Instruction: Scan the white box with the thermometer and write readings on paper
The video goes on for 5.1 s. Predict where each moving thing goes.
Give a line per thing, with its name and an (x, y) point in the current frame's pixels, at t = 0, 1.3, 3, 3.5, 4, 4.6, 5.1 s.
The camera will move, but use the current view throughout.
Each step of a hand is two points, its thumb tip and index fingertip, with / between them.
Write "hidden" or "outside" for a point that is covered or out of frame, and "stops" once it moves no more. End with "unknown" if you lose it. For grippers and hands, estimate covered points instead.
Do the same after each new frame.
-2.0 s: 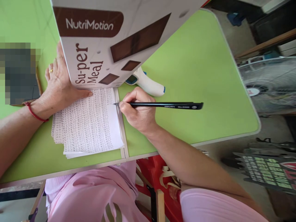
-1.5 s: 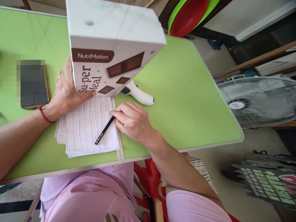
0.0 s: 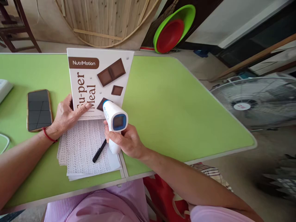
black pen: (100, 150) (100, 150) (102, 146) (146, 129) (142, 133) stops
white and blue infrared thermometer: (115, 122) (114, 123) (135, 115) stops
white NutriMotion box: (99, 83) (98, 83) (107, 86) (110, 87) (111, 87) (113, 86) hidden
left hand: (94, 104)/(85, 101) (95, 105)/(85, 101) (97, 117)/(83, 97) (99, 120)/(86, 105) (95, 119)/(89, 100) (91, 119)/(88, 101) unknown
right hand: (105, 133)/(108, 134) (104, 134)/(109, 135) (113, 131)/(108, 133) (112, 129)/(116, 129) (109, 131)/(114, 134) stops

